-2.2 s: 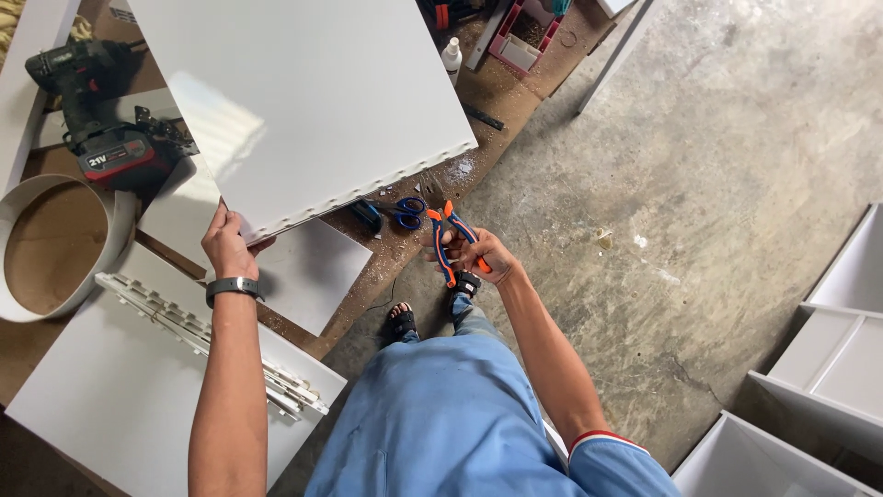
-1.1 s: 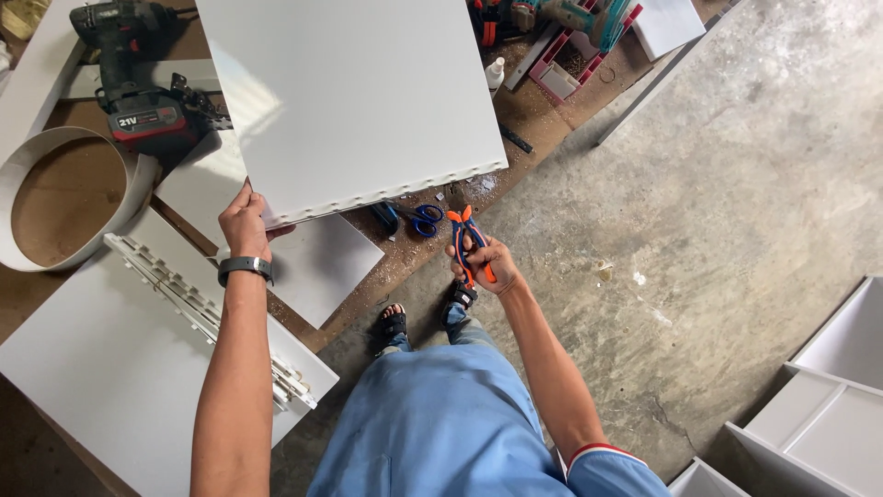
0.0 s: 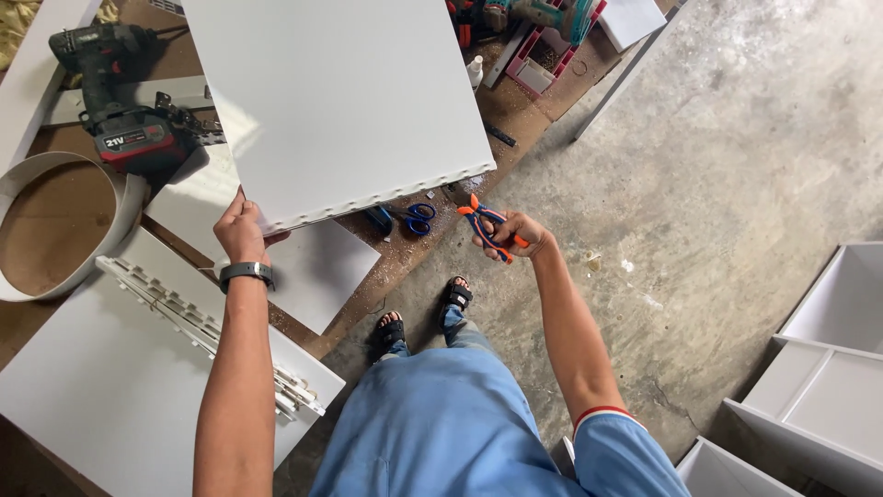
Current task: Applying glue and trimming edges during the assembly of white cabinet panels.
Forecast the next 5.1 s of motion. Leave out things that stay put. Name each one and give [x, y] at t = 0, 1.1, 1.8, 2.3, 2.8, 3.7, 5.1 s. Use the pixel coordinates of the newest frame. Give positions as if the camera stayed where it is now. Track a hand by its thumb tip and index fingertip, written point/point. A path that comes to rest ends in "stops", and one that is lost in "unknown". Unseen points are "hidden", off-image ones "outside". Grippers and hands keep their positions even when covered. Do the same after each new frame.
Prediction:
orange and blue pliers: [481, 220] [443, 272] [437, 245] [438, 240] [460, 228] [467, 219] [439, 241]
large white cabinet panel: [339, 88] [337, 81] [332, 85] [337, 91] [337, 94] [350, 83] [336, 70]
white notched plastic strip: [379, 199] [384, 193] [378, 194] [380, 196] [384, 197] [399, 187] [396, 192]
left hand: [252, 203]/[246, 181] [255, 202]/[249, 185] [253, 202]/[249, 182] [257, 205]/[250, 185] [260, 207]/[253, 188] [272, 202]/[264, 183] [268, 197]/[265, 177]
right hand: [499, 240]/[493, 231] [458, 301]/[445, 288] [448, 267]/[436, 250] [444, 256]/[442, 248] [465, 230]/[457, 231] [471, 225]/[460, 220] [441, 241]/[435, 238]

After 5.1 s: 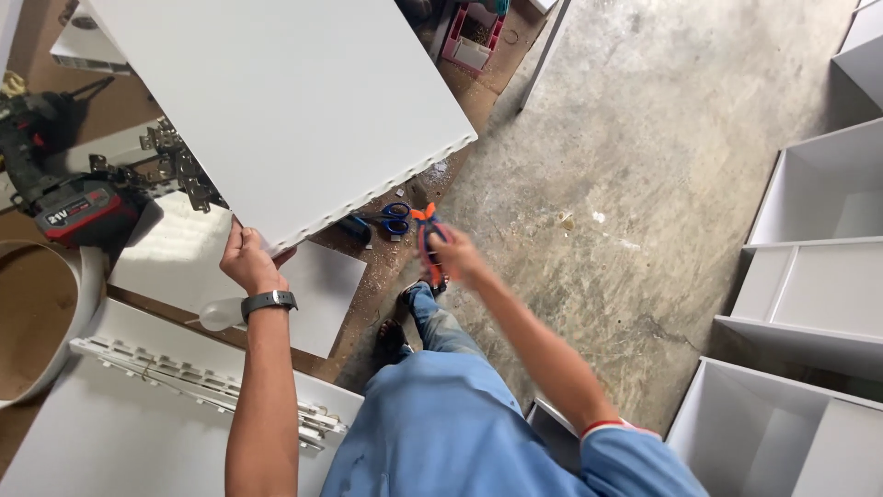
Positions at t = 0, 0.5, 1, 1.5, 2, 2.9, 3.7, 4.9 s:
orange and blue pliers: [429, 232] [462, 213] [403, 233] [458, 242] [549, 208] [465, 87] [459, 79] [457, 71]
large white cabinet panel: [287, 83] [293, 88] [287, 75] [279, 77] [314, 78] [303, 59] [307, 50] [301, 60]
white notched plastic strip: [375, 193] [376, 196] [375, 191] [370, 189] [378, 192] [369, 190] [367, 181] [364, 178]
left hand: [248, 228]/[239, 209] [247, 224]/[236, 204] [248, 225]/[241, 204] [235, 244]/[240, 230] [417, 183]/[409, 176] [400, 177]/[399, 174] [409, 171]/[397, 174] [359, 239]/[336, 234]
right hand: [432, 232]/[424, 230] [464, 217]/[458, 222] [402, 237]/[396, 234] [454, 249]/[447, 246] [548, 215]/[538, 212] [455, 126]/[463, 106] [452, 119]/[460, 96] [449, 101]/[458, 88]

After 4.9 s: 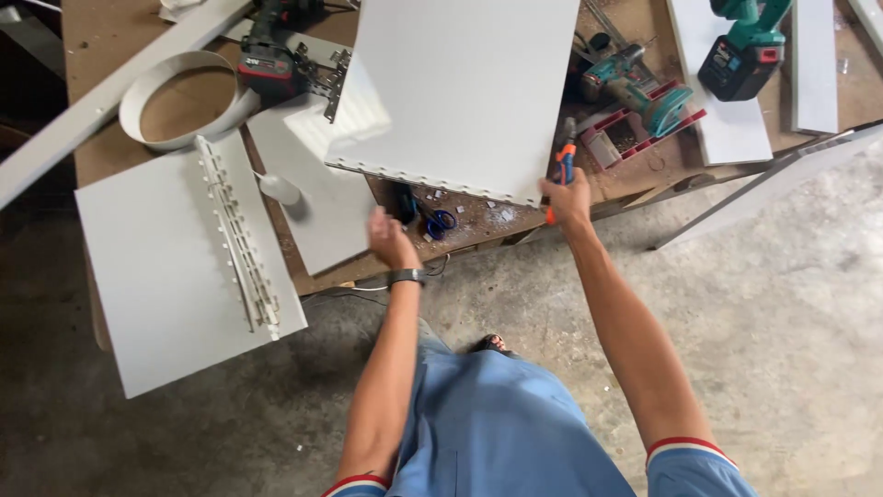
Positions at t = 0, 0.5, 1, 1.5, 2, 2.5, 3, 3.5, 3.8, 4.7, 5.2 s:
orange and blue pliers: [564, 163] [493, 293] [345, 241] [343, 225] [346, 223] [344, 223] [351, 224] [360, 222] [362, 220] [387, 226] [357, 224]
large white cabinet panel: [453, 76] [437, 77] [433, 84] [429, 81] [438, 84] [440, 83] [439, 67] [440, 68] [444, 68] [447, 74] [446, 57]
white notched plastic strip: [433, 184] [425, 181] [427, 177] [421, 173] [429, 179] [433, 183] [444, 176] [445, 180] [448, 182] [449, 185] [469, 185]
left hand: [393, 220]/[382, 203] [320, 171]/[324, 148] [322, 161]/[332, 149] [321, 162]/[332, 142] [335, 149]/[342, 158] [338, 154]/[344, 161] [349, 156]/[351, 165] [350, 158]/[350, 167] [352, 159]/[351, 169] [352, 161]/[354, 169] [367, 173]/[369, 181]
right hand: [541, 180]/[557, 176] [479, 321]/[486, 296] [346, 278]/[343, 249] [342, 261]/[341, 229] [340, 260]/[340, 227] [338, 257]/[340, 228] [347, 258]/[349, 225] [355, 238]/[360, 229] [362, 229]/[361, 228] [388, 234]/[383, 230] [343, 228]/[350, 229]

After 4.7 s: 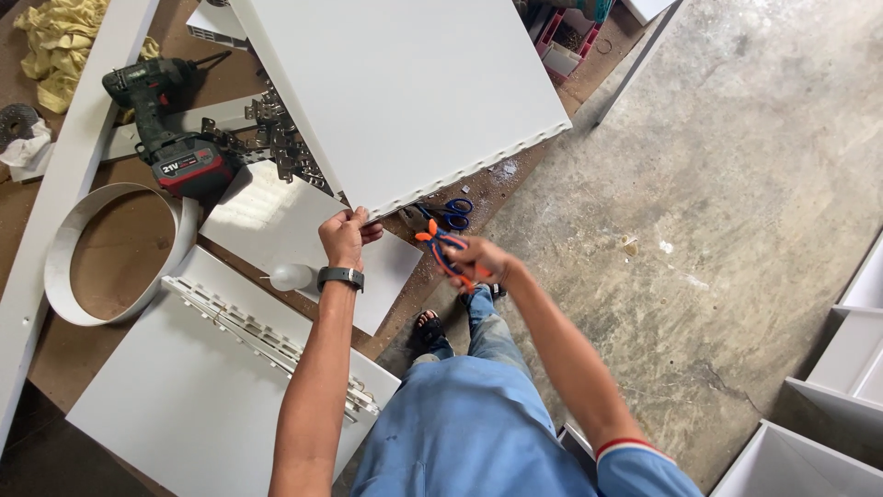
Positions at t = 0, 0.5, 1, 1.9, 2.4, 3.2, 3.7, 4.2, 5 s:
orange and blue pliers: [440, 244] [411, 261] [496, 276] [473, 243] [475, 247] [491, 240] [518, 227] [544, 219] [581, 212]
large white cabinet panel: [406, 66] [392, 49] [400, 59] [398, 73] [403, 75] [405, 71] [411, 65] [411, 77] [416, 98]
white notched plastic strip: [468, 171] [482, 160] [470, 168] [466, 169] [470, 173] [468, 175] [469, 172] [464, 179] [458, 183]
left hand: [362, 207]/[368, 213] [380, 209]/[386, 215] [364, 207]/[368, 214] [360, 209]/[368, 213] [363, 208]/[370, 216] [359, 211]/[365, 213] [362, 210]/[367, 211] [361, 215]/[366, 218] [353, 222]/[356, 221]
right hand: [448, 251]/[437, 250] [402, 273]/[406, 269] [503, 301]/[491, 288] [471, 266]/[472, 249] [477, 267]/[473, 249] [497, 257]/[487, 242] [521, 243]/[513, 230] [545, 233]/[539, 222] [578, 239]/[572, 220]

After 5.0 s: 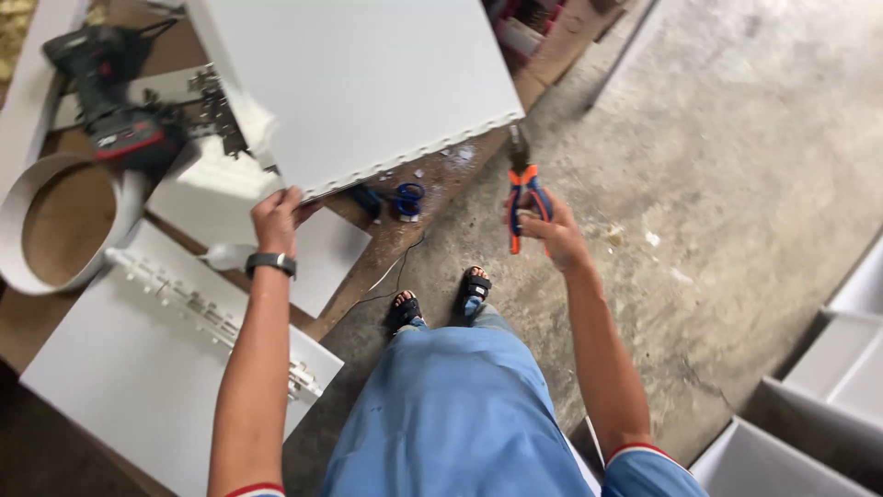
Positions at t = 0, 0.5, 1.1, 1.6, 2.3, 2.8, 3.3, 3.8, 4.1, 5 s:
orange and blue pliers: [524, 193] [479, 226] [469, 77] [453, 42] stops
large white cabinet panel: [362, 58] [373, 52] [371, 49] [384, 50] stops
white notched plastic strip: [413, 156] [422, 159] [414, 165] [432, 160] [428, 161] [427, 179] stops
left hand: [296, 187]/[302, 188] [306, 186]/[315, 192] [303, 183]/[314, 187] [317, 199]/[318, 199] [314, 198]/[315, 203] [320, 210]/[313, 209] [318, 215]/[327, 218] [332, 214]/[324, 216] [331, 213]/[318, 215] [331, 208]/[314, 206]
right hand: [521, 222]/[518, 202] [485, 245]/[481, 235] [470, 109]/[488, 88] [452, 78]/[467, 41] [541, 112]/[542, 108] [546, 136]/[546, 133] [546, 131]/[540, 135] [544, 134]/[539, 134] stops

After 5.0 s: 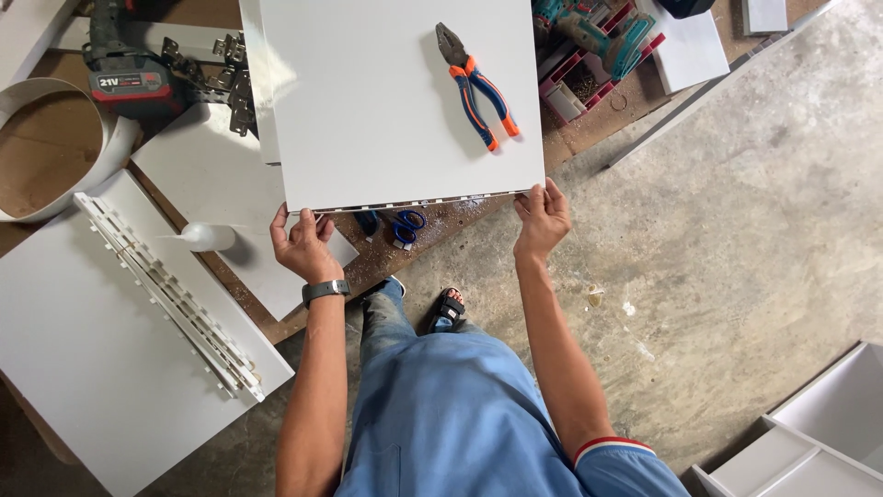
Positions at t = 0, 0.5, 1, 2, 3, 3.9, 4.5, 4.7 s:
orange and blue pliers: [473, 84] [473, 84] [473, 84] [473, 84] [531, 168] [412, 263] stops
white notched plastic strip: [417, 203] [415, 201] [422, 218] [412, 185] stops
left hand: [306, 208]/[290, 202] [307, 209]/[289, 201] [309, 242]/[303, 232] [295, 191]/[289, 194] [293, 191]/[285, 193] [287, 182]/[275, 193] [279, 182]/[269, 190] [279, 184]/[270, 192]
right hand: [537, 186]/[541, 180] [519, 190]/[546, 173] [533, 192]/[532, 185] [528, 168]/[547, 156] [505, 212]/[509, 185] [422, 298]/[409, 274] stops

